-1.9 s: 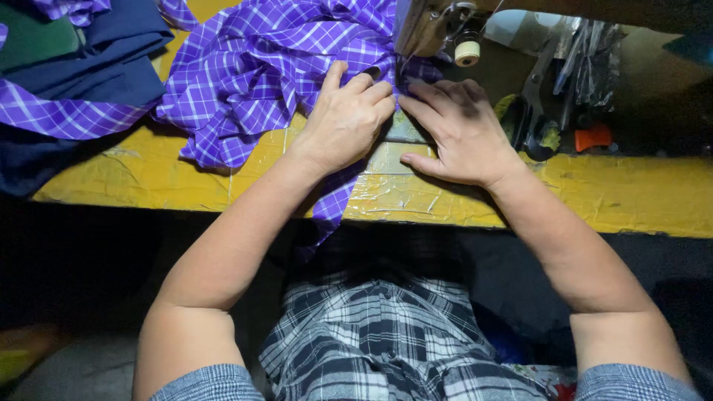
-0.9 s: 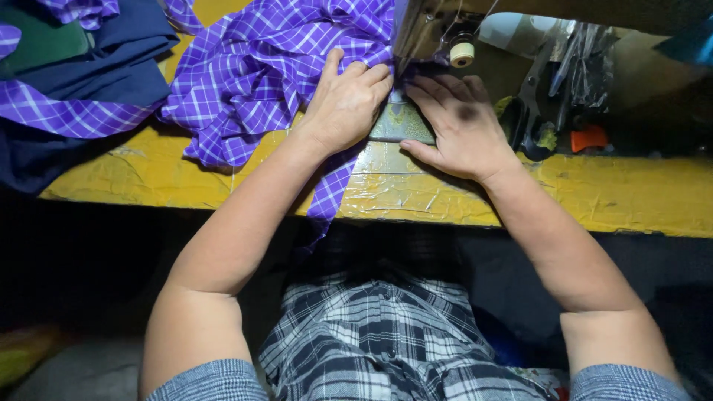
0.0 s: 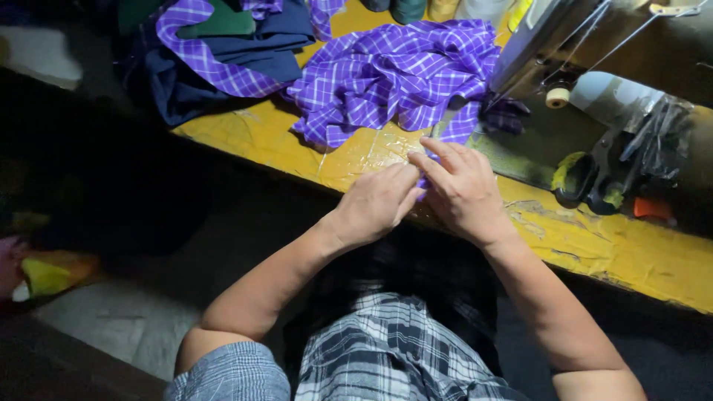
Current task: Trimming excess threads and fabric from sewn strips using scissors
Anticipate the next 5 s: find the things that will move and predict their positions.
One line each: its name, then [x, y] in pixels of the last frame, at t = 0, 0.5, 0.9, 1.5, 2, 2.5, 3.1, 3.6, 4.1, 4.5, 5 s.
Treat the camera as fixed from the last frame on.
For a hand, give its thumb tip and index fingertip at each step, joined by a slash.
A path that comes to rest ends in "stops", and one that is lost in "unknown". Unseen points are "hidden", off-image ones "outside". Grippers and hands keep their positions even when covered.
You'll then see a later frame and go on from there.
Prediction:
purple plaid fabric strip: [423, 184] [449, 214] [387, 179] [376, 177] [379, 176] [376, 177] [376, 177] [376, 177] [373, 170] [448, 162] [451, 128]
purple plaid fabric strip: [323, 16] [323, 16] [323, 16] outside hidden hidden [407, 244] [396, 264] [437, 233] [405, 207] [394, 165]
left hand: [422, 193]/[413, 187] [445, 171]/[475, 176] [359, 173]/[364, 151] [319, 24]/[316, 22] unknown
right hand: [426, 186]/[412, 156] [427, 247]/[434, 200] [532, 186]/[534, 181] [531, 201]/[541, 190] [535, 204]/[543, 195] [476, 211]/[495, 167] [379, 303]/[367, 303] [434, 330]/[426, 316] [480, 244]/[491, 209] [463, 244]/[486, 196] [442, 207]/[472, 158]

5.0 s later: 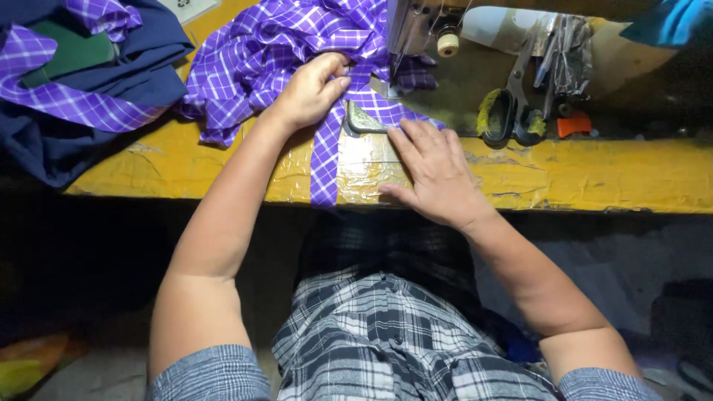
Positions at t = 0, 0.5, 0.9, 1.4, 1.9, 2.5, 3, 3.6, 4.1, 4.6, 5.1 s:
purple plaid fabric strip: [368, 102] [377, 100] [341, 83] [350, 86] [350, 88] [349, 84] [353, 78] [360, 65] [355, 65] hidden hidden
purple plaid fabric strip: [325, 156] [315, 177] [346, 188] [341, 195] [341, 200] [350, 203] [351, 186] [348, 173] [346, 172] [342, 170] [337, 164]
left hand: [347, 80]/[342, 85] [351, 90]/[348, 101] [381, 119]/[383, 93] [379, 123]/[386, 108] [378, 129]/[386, 112] [391, 123]/[383, 130] [394, 114]/[386, 116] [390, 102]/[386, 99] [389, 100]/[385, 98] [386, 96]/[382, 95] [384, 89]/[384, 84]
right hand: [381, 187]/[396, 128] [397, 169]/[404, 125] [403, 171]/[405, 127] [405, 171]/[406, 128] [405, 171]/[405, 127] [397, 170]/[402, 122] [397, 161]/[402, 112] [395, 150]/[401, 100] [395, 148]/[400, 98] [394, 144]/[400, 93] [390, 138]/[397, 84]

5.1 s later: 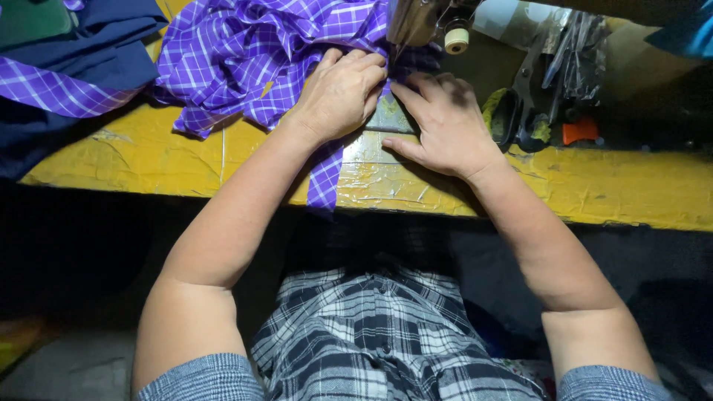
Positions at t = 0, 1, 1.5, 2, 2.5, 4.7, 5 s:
purple plaid fabric strip: [325, 167] [321, 159] [338, 139] [358, 189] [363, 123] [336, 119] [318, 148]
purple plaid fabric strip: outside outside outside outside hidden outside [257, 77]
left hand: [380, 88]/[380, 82] [379, 71]/[374, 63] [323, 182]/[310, 180] [334, 146]/[367, 128] [327, 112]/[318, 120] outside [205, 48]/[251, 84]
right hand: [384, 142]/[395, 84] [397, 132]/[405, 80] [373, 145]/[359, 110] [348, 175]/[340, 166] [421, 118]/[418, 111] [396, 143]/[392, 133] [357, 178]/[346, 115]

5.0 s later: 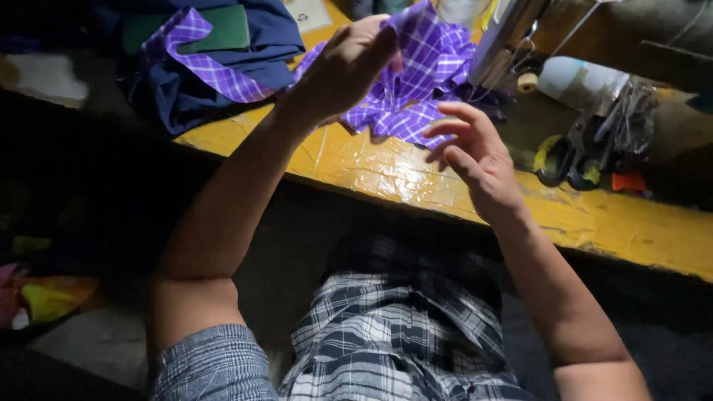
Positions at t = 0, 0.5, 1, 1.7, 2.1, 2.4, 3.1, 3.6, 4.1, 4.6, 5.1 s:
purple plaid fabric strip: [418, 128] hidden hidden [441, 127] [444, 124] [448, 128] [426, 111] hidden hidden hidden hidden
purple plaid fabric strip: [414, 56] [437, 101] [430, 160] [386, 183] [381, 194] [384, 195] [377, 199] [378, 201] [394, 182] stops
left hand: [396, 33]/[389, 74] [432, 82]/[408, 105] [444, 177]/[454, 131] [413, 123]/[409, 128] [440, 140]/[445, 133] [440, 142]/[436, 127] [442, 145]/[439, 135] [450, 147]/[446, 144] [451, 142]/[452, 134] [459, 133]/[451, 127] [458, 131]/[450, 125]
right hand: [445, 150]/[441, 110] [437, 135]/[438, 131] [457, 158]/[455, 154] [459, 165]/[457, 149] [453, 168]/[455, 147] [455, 171]/[457, 147] [458, 170]/[460, 149] [452, 172]/[459, 143] [455, 173]/[463, 131] [453, 173]/[464, 127] [454, 170]/[462, 124]

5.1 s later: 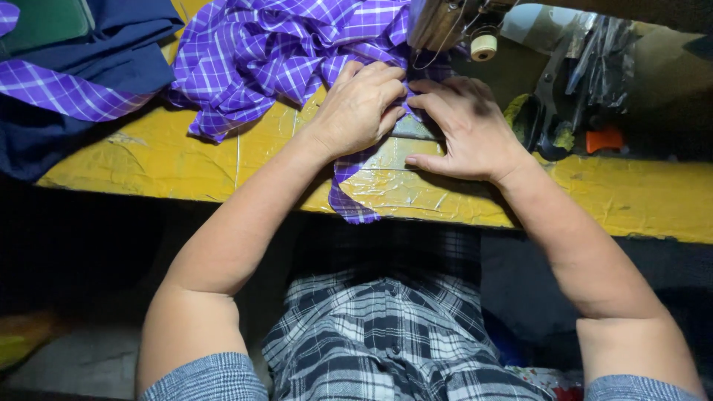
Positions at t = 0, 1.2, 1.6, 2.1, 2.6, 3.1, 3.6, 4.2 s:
heap of sewn purple plaid strips: [284, 56] [284, 56] [284, 56] [284, 56] [284, 56] [284, 56] [288, 42] [289, 30]
purple plaid fabric strip: [345, 173] [347, 168] [348, 165] [355, 160] [356, 152] [355, 137] [361, 125] [376, 98]
left hand: [405, 111]/[395, 104] [405, 104]/[396, 96] [404, 102]/[398, 102] [402, 101]/[400, 93] [401, 94]/[402, 82] [397, 80]/[402, 72] [400, 41]/[403, 28] [388, 18]/[380, 15]
right hand: [407, 163]/[410, 103] [408, 155]/[410, 96] [407, 153]/[409, 93] [409, 147]/[412, 90] [413, 140]/[420, 86] [416, 137]/[424, 88] [418, 133]/[422, 95] [417, 129]/[422, 94]

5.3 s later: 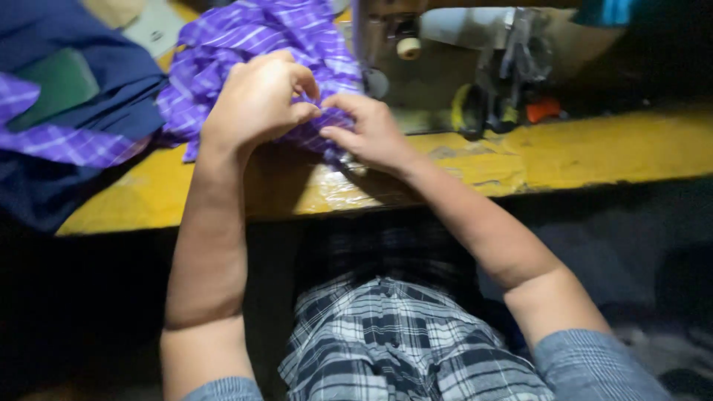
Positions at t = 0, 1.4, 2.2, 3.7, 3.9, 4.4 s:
scissors with yellow-wrapped handles: [487, 80] [450, 142] [286, 173] [332, 251] [332, 249] [331, 240]
heap of sewn purple plaid strips: [267, 67] [265, 82] [267, 88] [256, 118] [256, 118] [258, 123]
left hand: [322, 111]/[317, 95] [415, 163]/[433, 142] [262, 202]/[267, 193] [356, 307]/[351, 258] [357, 304]/[350, 256] [356, 291]/[351, 244]
right hand: [324, 131]/[319, 109] [347, 105]/[352, 100] [348, 102]/[353, 103] [334, 160]/[334, 158] [334, 163]/[335, 160] [327, 176]/[334, 169]

